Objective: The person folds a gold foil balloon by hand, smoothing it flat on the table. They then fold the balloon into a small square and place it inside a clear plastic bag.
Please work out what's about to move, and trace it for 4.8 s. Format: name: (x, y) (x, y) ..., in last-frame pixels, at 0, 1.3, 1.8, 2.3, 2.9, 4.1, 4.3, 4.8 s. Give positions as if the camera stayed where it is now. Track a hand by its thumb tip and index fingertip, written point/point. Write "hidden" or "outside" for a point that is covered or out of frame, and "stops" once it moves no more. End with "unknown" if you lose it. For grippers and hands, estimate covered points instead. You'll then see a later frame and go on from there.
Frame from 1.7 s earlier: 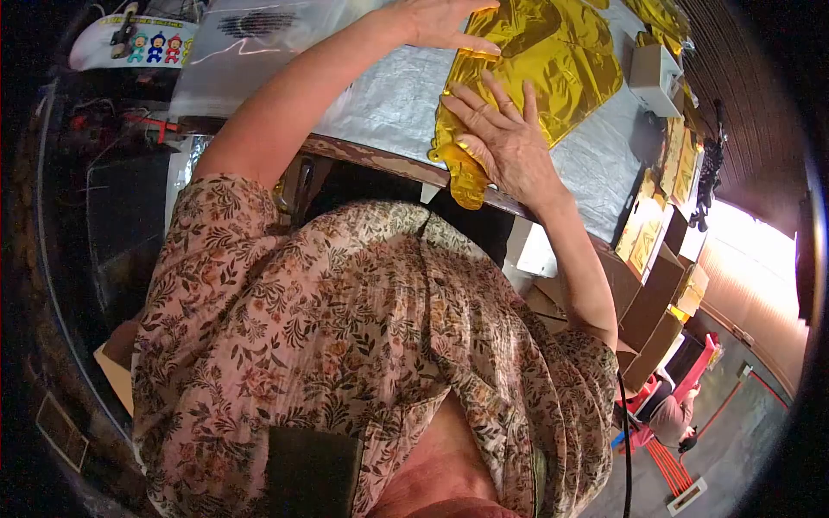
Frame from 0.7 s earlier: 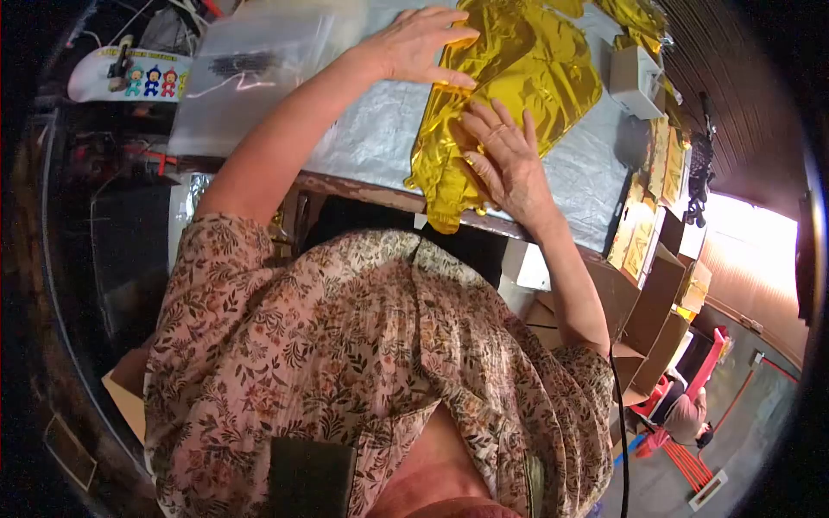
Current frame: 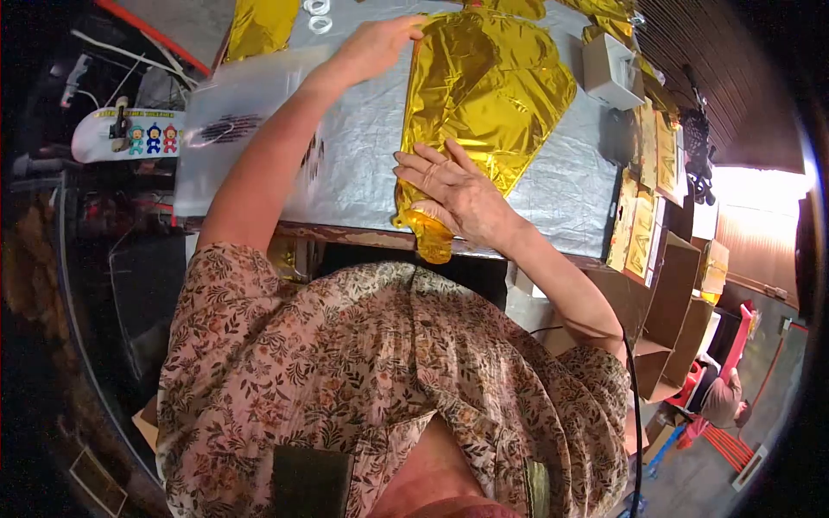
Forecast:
left hand: (413, 36)/(425, 20) (478, 75)/(478, 45) (476, 74)/(479, 45) (477, 74)/(484, 47) (477, 75)/(481, 51) (477, 75)/(470, 52) (479, 70)/(473, 47) (468, 45)/(489, 32)
right hand: (420, 206)/(400, 170) (527, 47)/(557, 41) (530, 28)/(540, 25) (527, 40)/(556, 42) (545, 39)/(535, 19) (503, 73)/(486, 56) stops

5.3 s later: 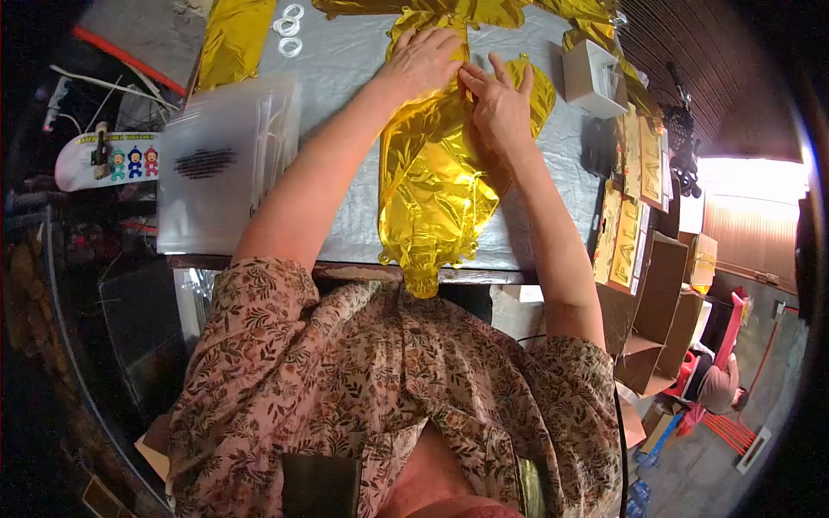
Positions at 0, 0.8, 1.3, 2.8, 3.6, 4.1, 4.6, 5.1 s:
left hand: (456, 63)/(463, 43) (441, 17)/(434, 8) (453, 70)/(461, 55) (456, 94)/(461, 55) (453, 82)/(458, 52) (448, 75)/(457, 56) (454, 64)/(446, 54) (449, 64)/(459, 47)
right hand: (485, 92)/(461, 71) (483, 92)/(460, 72) (482, 91)/(461, 69) (504, 98)/(494, 90) (499, 98)/(498, 68) (443, 100)/(446, 70) (461, 111)/(475, 83) (440, 113)/(467, 85)

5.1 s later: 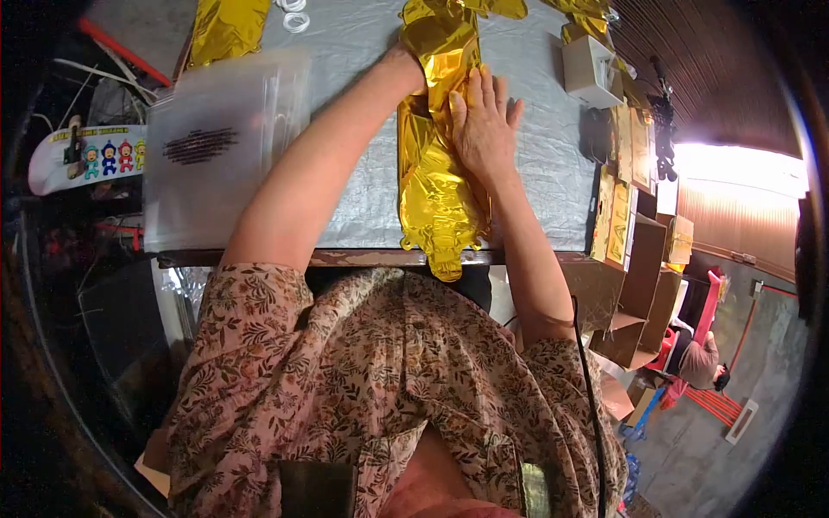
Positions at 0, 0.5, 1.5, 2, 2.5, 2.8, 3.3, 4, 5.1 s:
left hand: (456, 49)/(466, 34) (490, 10)/(491, 6) (485, 63)/(479, 50) (487, 59)/(477, 49) (400, 33)/(382, 22) (407, 26)/(393, 23) (430, 10)/(422, 15) (408, 14)/(415, 5) (474, 64)/(476, 55)
right hand: (454, 97)/(479, 71) (450, 98)/(482, 71) (391, 195)/(397, 135) (418, 113)/(455, 77) (417, 115)/(449, 77) (417, 113)/(453, 75) (423, 110)/(464, 73) (417, 113)/(440, 75) (408, 244)/(379, 197)

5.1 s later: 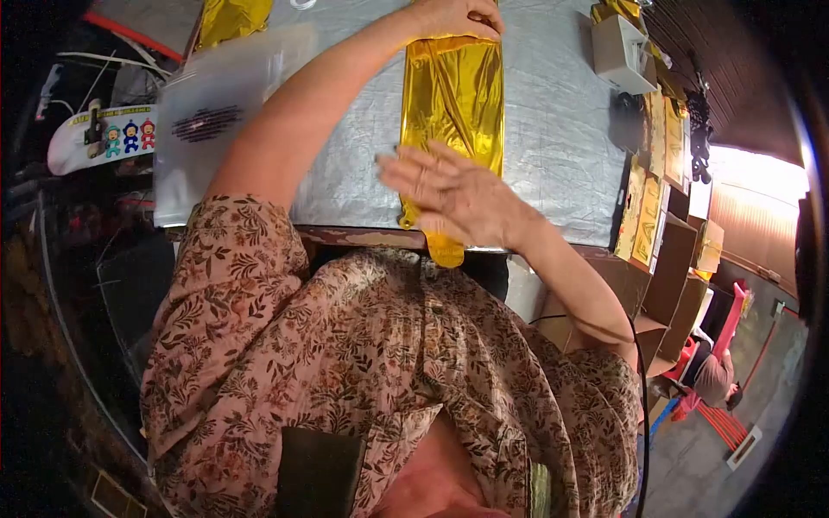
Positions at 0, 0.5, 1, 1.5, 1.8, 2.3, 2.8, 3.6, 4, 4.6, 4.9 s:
gold foil balloon: (452, 110) (451, 110) (455, 106) (456, 101) (452, 99) (454, 92) (457, 35) stops
left hand: (493, 38)/(495, 29) (495, 38)/(494, 28) (491, 30)/(505, 22) (404, 93)/(438, 92) (405, 92)/(445, 91) (418, 92)/(454, 82) (426, 46)/(392, 67) (422, 52)/(410, 56) (413, 65)/(394, 68) (413, 64)/(381, 77) (415, 66)/(382, 74)
right hand: (411, 226)/(382, 174) (509, 94)/(481, 80) (505, 99)/(483, 83) (517, 95)/(492, 77) (516, 97)/(491, 81) (515, 100)/(495, 82) (497, 91)/(503, 78) (490, 86)/(496, 84) (494, 77)/(499, 79) (498, 81)/(501, 90) (498, 82)/(501, 89)

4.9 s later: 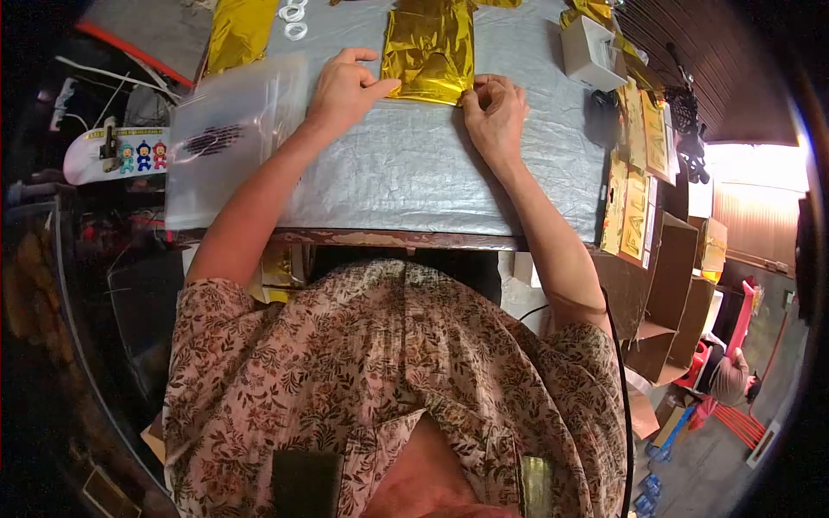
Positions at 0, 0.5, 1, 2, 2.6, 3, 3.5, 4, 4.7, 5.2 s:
gold foil balloon: (429, 52) (426, 49) (423, 47) (431, 59) (440, 58) (435, 51) (435, 50) (431, 111) (447, 131) (441, 130)
left hand: (392, 85)/(364, 94) (390, 87)/(364, 94) (386, 91)/(370, 85) (417, 94)/(414, 42) unknown
right hand: (469, 93)/(472, 99) (458, 80)/(490, 46) (411, 75)/(455, 44) (457, 26)/(469, 15) (460, 35)/(477, 37) (459, 25)/(471, 32) (456, 14)/(460, 15) (500, 130)/(480, 121) (503, 160)/(491, 152) (450, 122)/(471, 86)

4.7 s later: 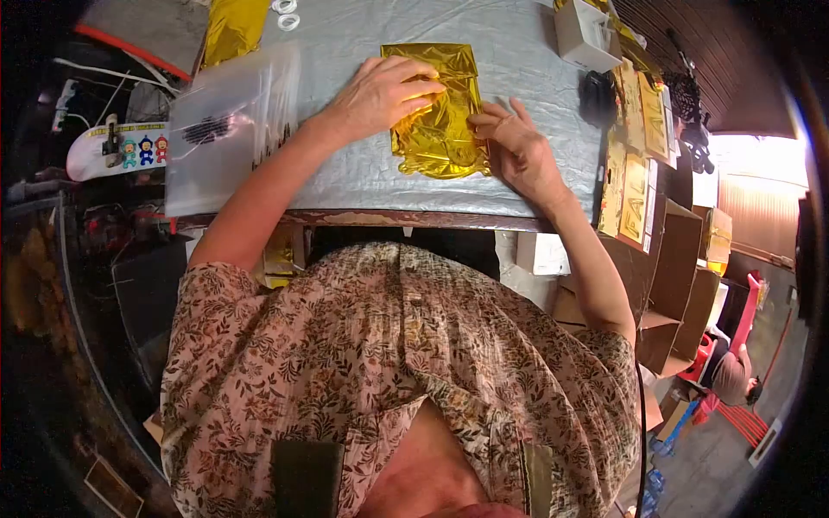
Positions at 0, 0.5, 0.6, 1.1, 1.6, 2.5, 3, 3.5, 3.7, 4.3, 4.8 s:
left hand: (423, 103)/(438, 86) (423, 83)/(434, 67) (418, 60)/(431, 50) (430, 55)/(445, 50) (409, 73)/(427, 60) (419, 68)/(441, 60) (412, 68)/(434, 63) (399, 69)/(415, 43) (388, 98)/(402, 49) (391, 108)/(405, 54) (458, 55)/(478, 49)
right hand: (494, 139)/(481, 131) (441, 103)/(461, 68) (441, 103)/(460, 69) (444, 103)/(452, 71) (441, 101)/(448, 68) (435, 105)/(430, 74) (437, 105)/(430, 74) (440, 104)/(433, 74) (442, 105)/(435, 75) stops

